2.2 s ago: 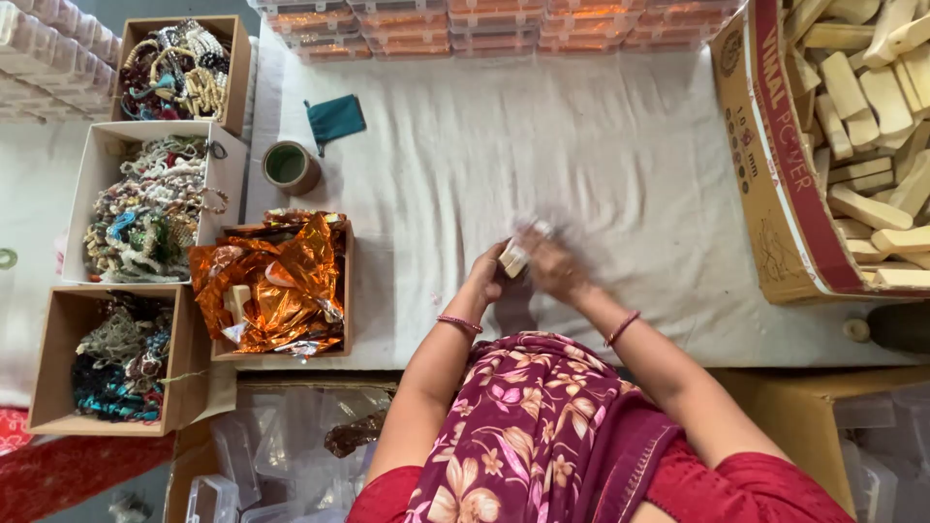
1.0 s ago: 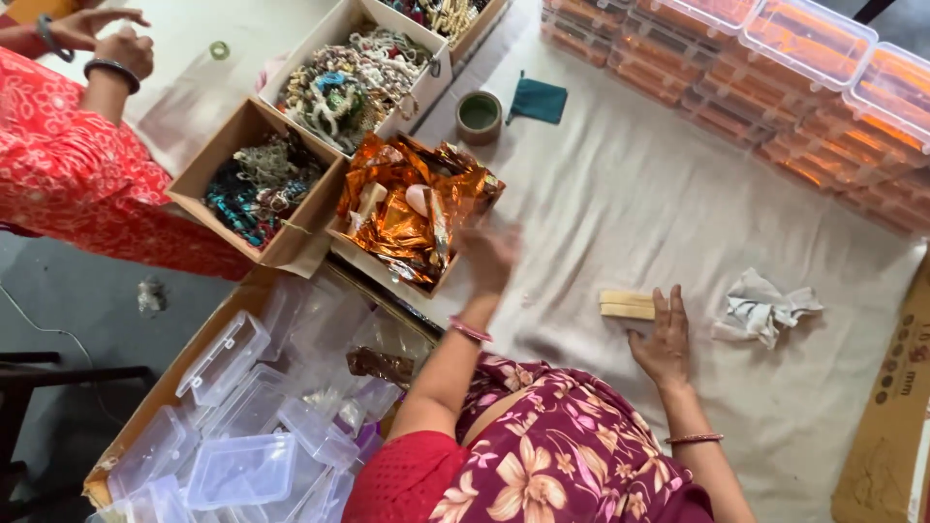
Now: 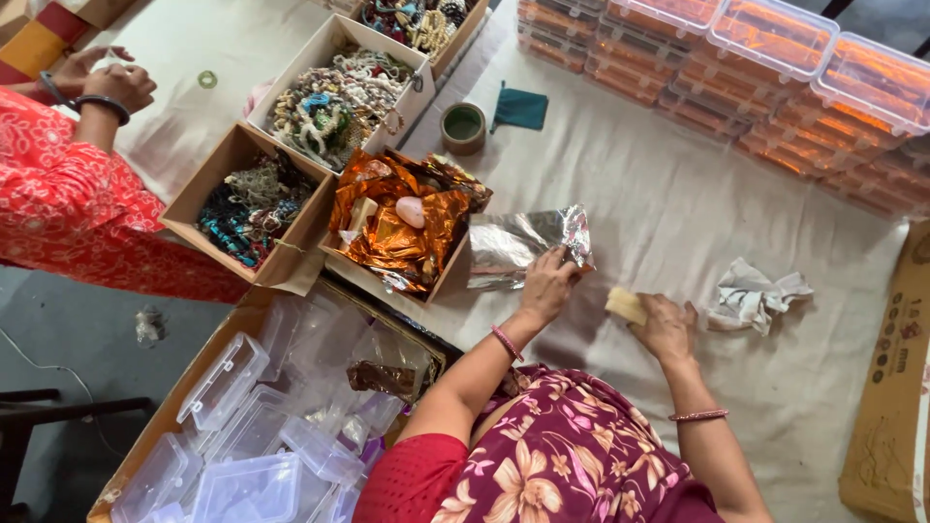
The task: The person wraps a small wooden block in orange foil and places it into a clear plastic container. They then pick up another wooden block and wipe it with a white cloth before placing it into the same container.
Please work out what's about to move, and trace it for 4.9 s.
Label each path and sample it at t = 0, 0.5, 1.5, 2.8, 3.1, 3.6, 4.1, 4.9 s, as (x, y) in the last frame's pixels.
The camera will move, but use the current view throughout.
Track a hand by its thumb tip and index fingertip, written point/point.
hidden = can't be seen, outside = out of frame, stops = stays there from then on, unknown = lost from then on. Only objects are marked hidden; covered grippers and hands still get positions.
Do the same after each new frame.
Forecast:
orange and silver foil sheet: (529, 244) (615, 281) (630, 280) (631, 280) (632, 281) (631, 277) (634, 272) (633, 267)
left hand: (577, 277)/(572, 269) (605, 362)/(614, 364) (604, 335)/(622, 312) (624, 311)/(623, 302) (624, 310)/(621, 303) (626, 294)/(623, 292) (629, 277)/(619, 254) (622, 304)/(629, 282)
right hand: (629, 329)/(639, 295) (622, 326)/(624, 292) (623, 368)/(644, 335) (646, 330)/(662, 302) (690, 330)/(698, 324) (635, 322)/(640, 301) (640, 306)/(633, 289) (642, 247)/(626, 267)

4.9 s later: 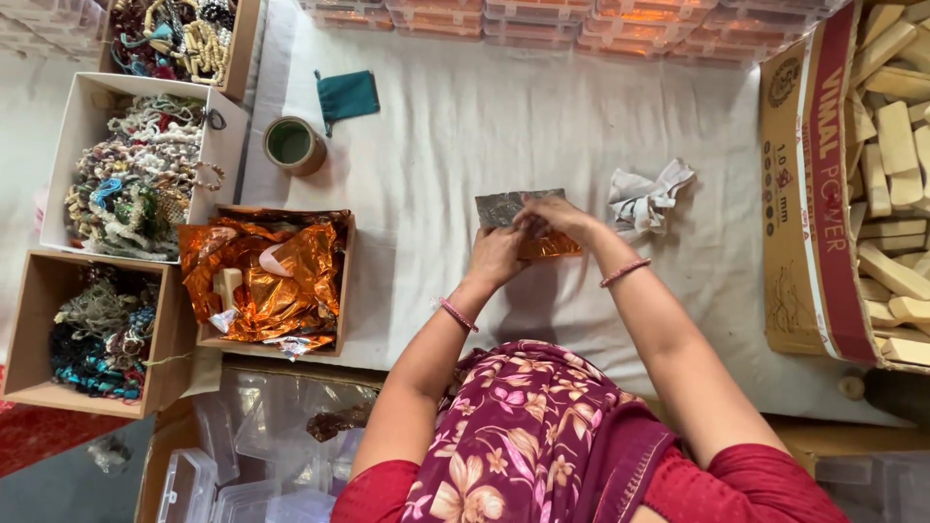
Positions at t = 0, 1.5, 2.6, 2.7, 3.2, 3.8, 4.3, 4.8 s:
orange and silver foil sheet: (526, 222) (527, 230) (530, 230) (530, 231) (531, 224) (530, 233) (534, 242) (529, 248)
left hand: (530, 262)/(528, 239) (525, 247)/(523, 241) (514, 225)/(514, 220) (513, 222)/(512, 220) (535, 250)/(526, 217) (524, 230)/(526, 219) (521, 232)/(525, 224) (528, 237)/(519, 227)
right hand: (528, 197)/(522, 222) (553, 266)/(549, 243) (551, 265)/(550, 225) (556, 257)/(550, 223) (558, 249)/(551, 214) (534, 214)/(537, 208) (539, 246)/(540, 230) (537, 247)/(532, 230)

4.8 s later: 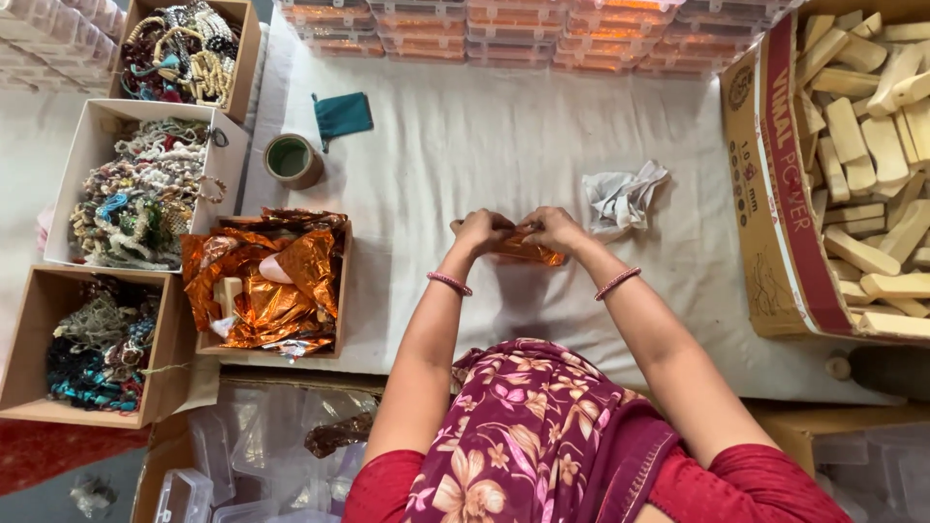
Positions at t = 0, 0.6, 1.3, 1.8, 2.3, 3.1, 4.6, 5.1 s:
left hand: (516, 233)/(507, 226) (505, 241)/(499, 236) (516, 241)/(512, 230) (511, 240)/(509, 235) (511, 240)/(509, 237) (516, 241)/(512, 235) (488, 241)/(495, 225) (511, 256)/(520, 245)
right hand: (526, 243)/(520, 227) (526, 245)/(528, 234) (530, 247)/(529, 235) (533, 234)/(533, 220) (535, 240)/(531, 234) (543, 232)/(536, 215) (538, 257)/(527, 240) (548, 263)/(551, 249)

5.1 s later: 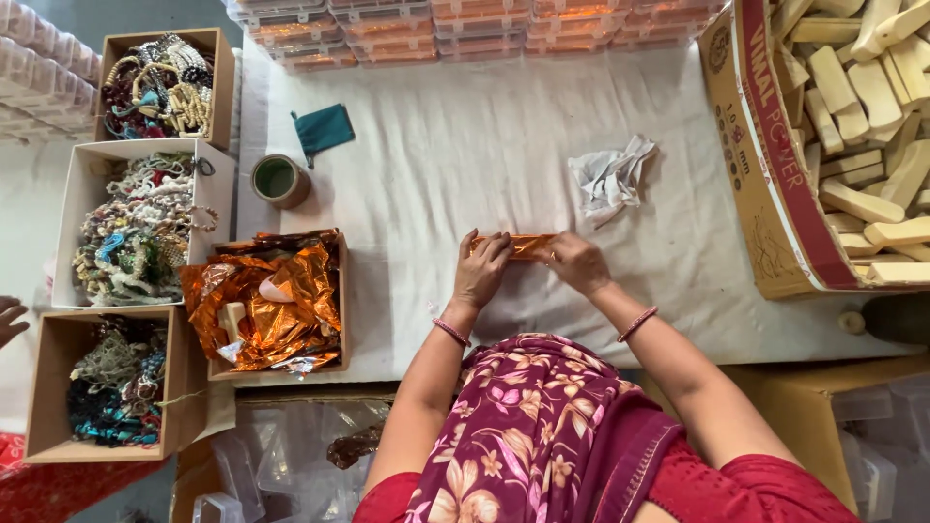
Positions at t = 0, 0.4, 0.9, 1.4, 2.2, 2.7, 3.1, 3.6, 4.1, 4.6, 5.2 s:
orange and silver foil sheet: (517, 247) (518, 246) (515, 246) (491, 239) (481, 235) (484, 234) (483, 239) (488, 240) (543, 205) (541, 231) (511, 132)
clear plastic hinged container: hidden hidden hidden outside outside outside outside (200, 503) (450, 227) (473, 198) (500, 217)
left hand: (502, 255)/(510, 244) (503, 254)/(510, 243) (504, 254)/(512, 243) (496, 256)/(497, 246) (359, 512)/outside outside outside (242, 505)/outside (464, 220)/(441, 181) (475, 243)/(440, 191) (501, 267)/(458, 205)
right hand: (540, 258)/(542, 243) (560, 234)/(558, 228) (544, 252)/(539, 242) (512, 248)/(495, 232) (500, 244)/(494, 231) (505, 243)/(496, 226) (505, 245)/(492, 226) (509, 244)/(500, 228) (547, 208)/(548, 188) (555, 230)/(551, 220) (527, 137)/(521, 129)

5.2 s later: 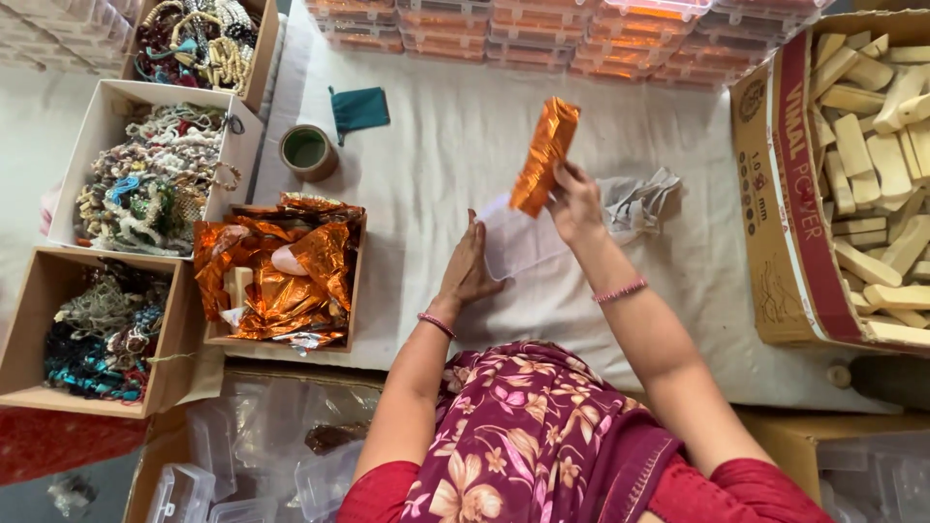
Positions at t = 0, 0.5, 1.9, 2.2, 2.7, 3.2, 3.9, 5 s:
orange and silver foil sheet: (543, 157) (517, 232) (531, 248) (531, 251) (534, 251) (529, 254) (530, 246) (522, 238)
left hand: (508, 284)/(478, 217) (502, 294)/(481, 214) (512, 255)/(515, 248) (511, 255)/(516, 235) (512, 257)/(512, 245) (507, 251)/(506, 242) (513, 257)/(505, 242) (491, 255)/(469, 228)
right hand: (558, 165)/(553, 155) (531, 236)/(525, 221) (542, 255)/(543, 237) (547, 245)/(543, 236) (547, 265)/(547, 242) (548, 260)/(546, 241) (542, 258)/(548, 234) (529, 263)/(531, 232)

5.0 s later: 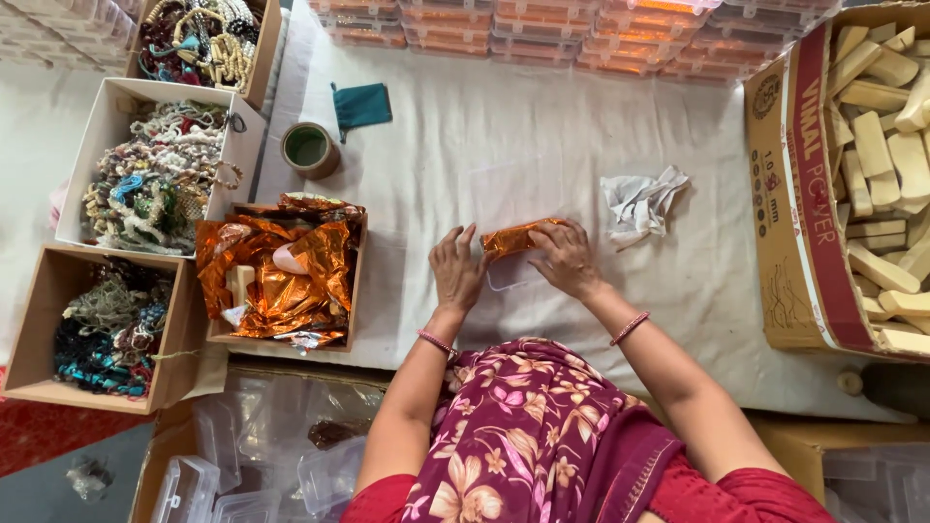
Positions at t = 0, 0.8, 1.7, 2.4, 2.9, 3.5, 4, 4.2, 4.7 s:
crumpled white cloth: (641, 203) (641, 203) (641, 203) (641, 203) (641, 203) (641, 203) (641, 203) (641, 203) (587, 258)
orange and silver foil sheet: (523, 237) (547, 155) (545, 134) stops
clear plastic hinged container: (523, 237) (554, 144) (547, 130) stops
pale wooden block: hidden hidden hidden hidden hidden (607, 248) (481, 255) (476, 269) (460, 251)
pale wooden block: hidden hidden hidden hidden hidden (648, 251) (541, 248) (534, 269) (534, 269)
left hand: (493, 253)/(471, 225) (488, 267)/(477, 249) (482, 266)/(475, 250) (468, 253)/(446, 238) (486, 290)/(451, 252) (494, 312)/(473, 261) (478, 296)/(472, 274) (484, 274)/(466, 245) (472, 288)/(469, 251)
right hand: (532, 261)/(534, 230) (565, 164)/(555, 139) (573, 220)/(578, 189) (826, 234)/(833, 197) (875, 230)/(929, 205) (620, 271)/(626, 233) (535, 271)/(542, 232) (562, 236)/(573, 208) (582, 253)/(580, 247)

